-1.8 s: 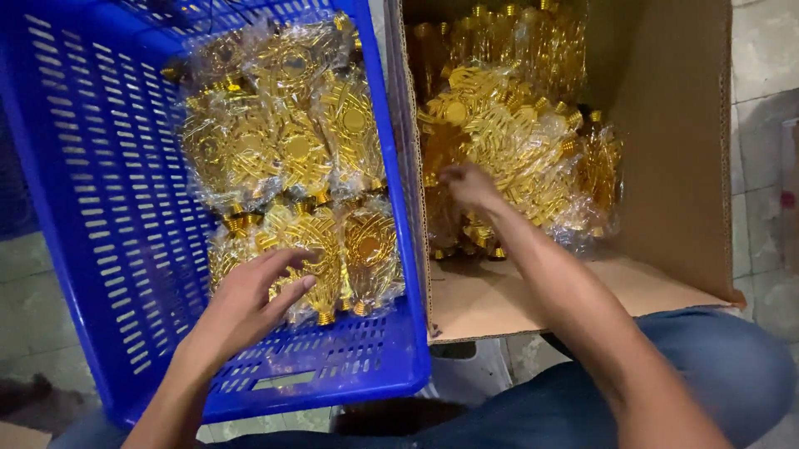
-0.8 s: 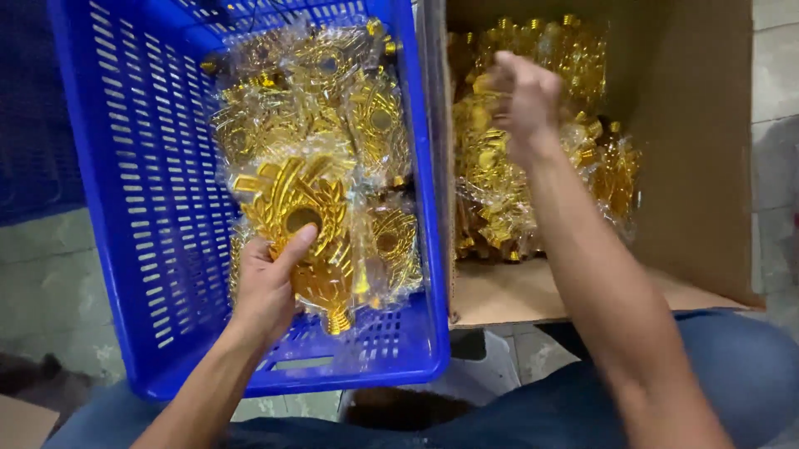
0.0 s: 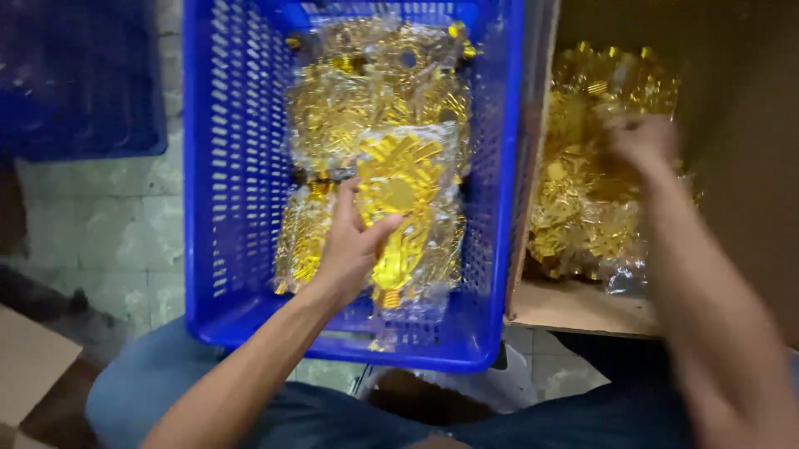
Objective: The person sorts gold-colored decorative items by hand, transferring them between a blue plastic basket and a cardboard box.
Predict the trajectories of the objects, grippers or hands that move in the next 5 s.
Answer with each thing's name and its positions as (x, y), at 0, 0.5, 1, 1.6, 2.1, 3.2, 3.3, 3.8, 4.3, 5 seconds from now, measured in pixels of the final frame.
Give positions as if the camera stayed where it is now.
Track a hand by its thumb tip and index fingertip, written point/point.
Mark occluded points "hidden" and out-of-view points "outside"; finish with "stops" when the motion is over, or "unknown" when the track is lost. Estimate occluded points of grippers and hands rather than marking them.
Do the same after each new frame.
gold ornament in plastic wrap: (399, 210) (439, 258) (372, 223) (377, 243) hidden hidden hidden hidden hidden hidden
gold ornament in plastic wrap: (593, 143) (492, 235) (369, 200) (385, 214) (385, 214) (385, 214) (385, 214) hidden hidden hidden
gold ornament in plastic wrap: hidden hidden hidden (575, 218) (569, 174) (504, 213) (446, 249) (396, 236) (403, 233) (424, 266)
gold ornament in plastic wrap: hidden hidden hidden hidden hidden hidden (617, 190) (617, 190) (603, 162) (420, 312)
left hand: (397, 223)/(372, 182) (450, 261)/(427, 212) (363, 189)/(340, 167) (415, 275)/(390, 287) (427, 282)/(415, 275) (429, 245)/(445, 225) (426, 242)/(433, 212) (392, 220)/(398, 208) (400, 219)/(388, 184) (385, 229)/(423, 201)
right hand: (616, 131)/(612, 138) (517, 196)/(509, 217) (548, 215)/(546, 189) (598, 177)/(599, 165) (590, 173)/(585, 169) (526, 181)/(516, 194) (472, 229)/(489, 249) (608, 198)/(580, 148) (592, 201)/(597, 204) (461, 278)/(440, 282)

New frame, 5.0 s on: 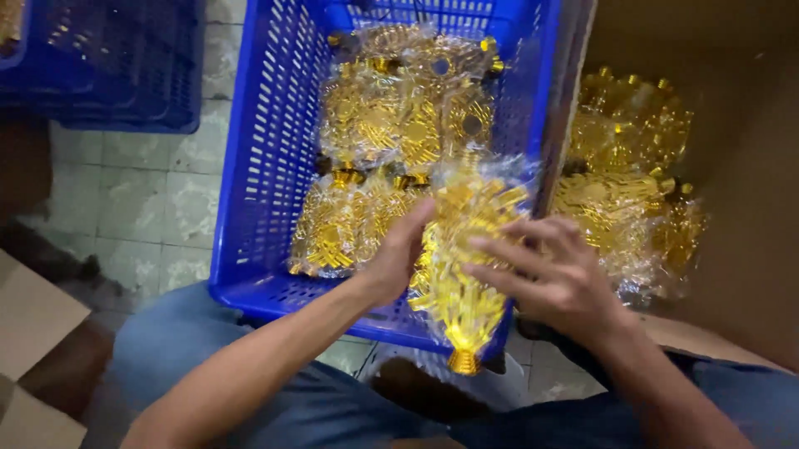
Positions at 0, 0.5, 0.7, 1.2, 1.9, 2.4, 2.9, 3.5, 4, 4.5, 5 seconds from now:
gold ornament in plastic wrap: (452, 249) (391, 178) (397, 223) hidden hidden hidden hidden hidden hidden hidden hidden
gold ornament in plastic wrap: (472, 262) (395, 195) (397, 227) (400, 225) (430, 209) (430, 209) hidden hidden hidden hidden hidden
gold ornament in plastic wrap: hidden hidden hidden (601, 221) (598, 205) (550, 137) (414, 209) (427, 192) (432, 186) (433, 180) (432, 195)
gold ornament in plastic wrap: hidden hidden hidden hidden hidden hidden (598, 206) (598, 206) (593, 199) (629, 196) (486, 207)
left hand: (425, 206)/(454, 191) (382, 170)/(357, 131) (398, 204)/(374, 177) (412, 219)/(400, 192) (439, 230)/(436, 211) (461, 228)/(462, 195) (415, 194)/(414, 208) (420, 176)/(420, 178) (428, 177)/(420, 173) (434, 178)/(394, 147) (421, 166)/(398, 141)
right hand: (487, 263)/(469, 262) (567, 223)/(552, 196) (569, 212)/(560, 178) (646, 168)/(642, 156) (578, 236)/(586, 227) (594, 128)/(572, 146) (599, 91)/(598, 100) (586, 202)/(607, 172) (585, 227)/(610, 170) (666, 168)/(664, 166) (512, 223)/(530, 230)

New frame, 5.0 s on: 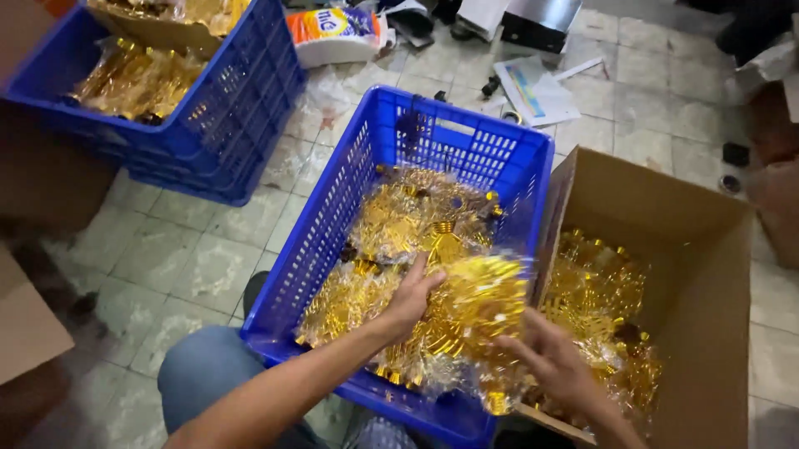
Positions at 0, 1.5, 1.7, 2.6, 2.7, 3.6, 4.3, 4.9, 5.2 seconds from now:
gold ornament in plastic wrap: (487, 318) (441, 232) (441, 232) hidden hidden hidden hidden hidden hidden
gold ornament in plastic wrap: hidden (581, 344) (575, 345) (512, 255) (442, 282) (411, 299) (442, 304) (445, 343) (442, 329)
gold ornament in plastic wrap: hidden hidden hidden hidden (580, 347) (580, 347) (639, 289) (463, 329) (451, 311)
left hand: (441, 273)/(424, 251) (429, 325)/(436, 302) (432, 326)/(435, 308) (457, 301)/(462, 293) (443, 303)/(442, 305) (425, 295)/(393, 268) (438, 291)/(422, 268) (448, 307)/(455, 292) (440, 315)/(426, 274)
right hand: (505, 339)/(520, 349) (600, 349)/(616, 341) (590, 355)/(604, 338) (546, 293)/(535, 314) (475, 322)/(478, 347) (568, 364)/(590, 321) (669, 311)/(678, 320) (489, 333)/(469, 317) (498, 342)/(484, 325)

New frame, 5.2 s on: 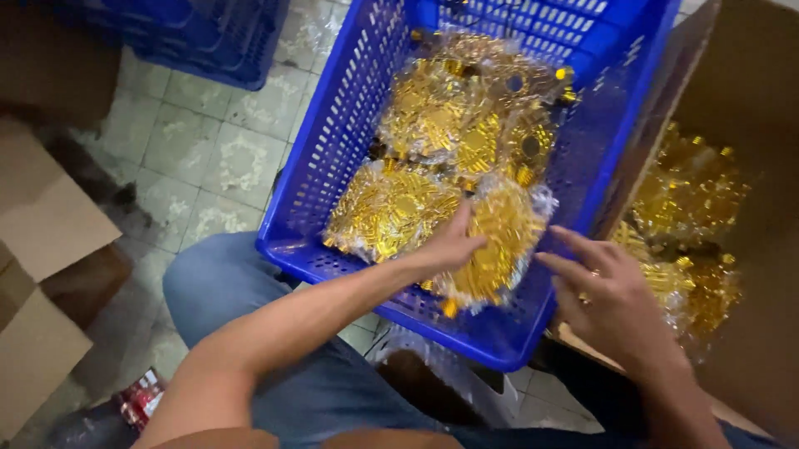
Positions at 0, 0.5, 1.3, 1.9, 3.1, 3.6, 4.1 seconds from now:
gold ornament in plastic wrap: (484, 256) (459, 187) hidden hidden hidden hidden hidden
gold ornament in plastic wrap: (497, 237) (466, 176) (515, 124) stops
gold ornament in plastic wrap: (622, 263) (622, 263) (622, 263) (606, 257) (472, 211) (477, 204) (515, 237)
gold ornament in plastic wrap: hidden hidden hidden hidden (616, 273) (603, 272) (673, 252)
left hand: (485, 243)/(468, 192) (456, 181)/(444, 160) (478, 217)/(478, 208) (487, 220)/(484, 210) (457, 207)/(432, 175) (472, 195)/(455, 172) (502, 221)/(492, 179)
right hand: (559, 281)/(543, 261) (602, 260)/(600, 234) (614, 269)/(641, 259) (588, 242)/(593, 239) (614, 263)/(662, 261) (622, 267)/(631, 257) (650, 257)/(657, 258)

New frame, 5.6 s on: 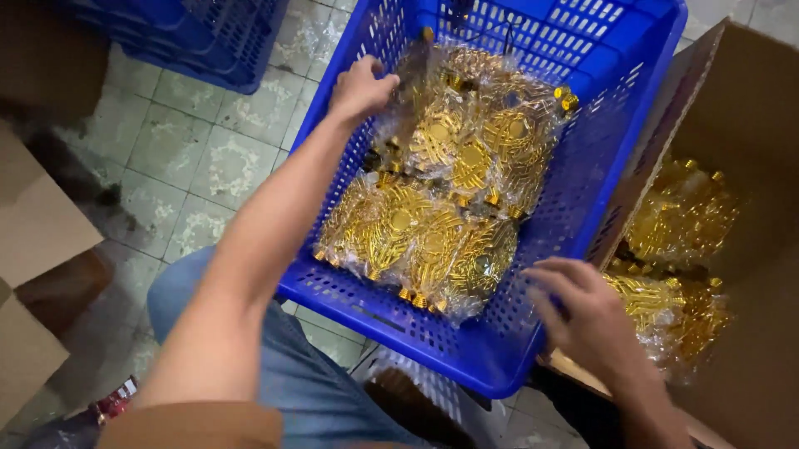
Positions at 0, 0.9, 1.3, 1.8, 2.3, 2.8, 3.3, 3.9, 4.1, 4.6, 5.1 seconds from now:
gold ornament in plastic wrap: (643, 309) (643, 309) (745, 248) (489, 274) (444, 223) (451, 224) (497, 246) (492, 289) (447, 217) (452, 149) hidden
gold ornament in plastic wrap: hidden hidden (665, 337) (665, 337) (665, 337) (661, 332) (788, 253) (502, 261) (449, 196) (447, 142) (447, 146)
left hand: (391, 88)/(377, 73) (463, 235)/(460, 206) (488, 252)/(497, 238) (488, 296)/(465, 304) (447, 236)/(431, 244) (458, 240)/(451, 240) (485, 262)/(468, 208) (497, 274)/(481, 227) (449, 206)/(435, 178) (438, 133)/(427, 115) (454, 223)/(457, 199)
right hand: (533, 297)/(528, 279) (625, 326)/(646, 294) (743, 264)/(752, 287) (612, 291)/(606, 303) (649, 322)/(699, 295) (666, 293)/(688, 285) outside (591, 274)/(601, 252) (655, 265)/(660, 249) (709, 254)/(718, 242) (704, 348)/(710, 352)

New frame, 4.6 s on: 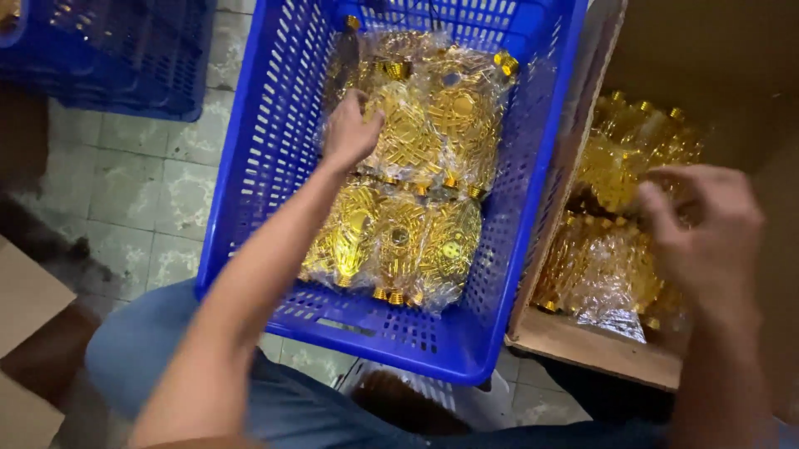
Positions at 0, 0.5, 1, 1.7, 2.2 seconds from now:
bunch of wrapped gold ornaments: (693, 275) (693, 275) (688, 271) (684, 223) (527, 216)
left hand: (378, 118)/(364, 101) (394, 206)/(396, 181) (403, 206)/(405, 184) (428, 217)/(424, 203) (458, 235)/(451, 227)
right hand: (657, 191)/(664, 178) (685, 286)/(692, 289) (658, 278)/(668, 290) (702, 229)/(698, 241) (581, 222)/(587, 255)

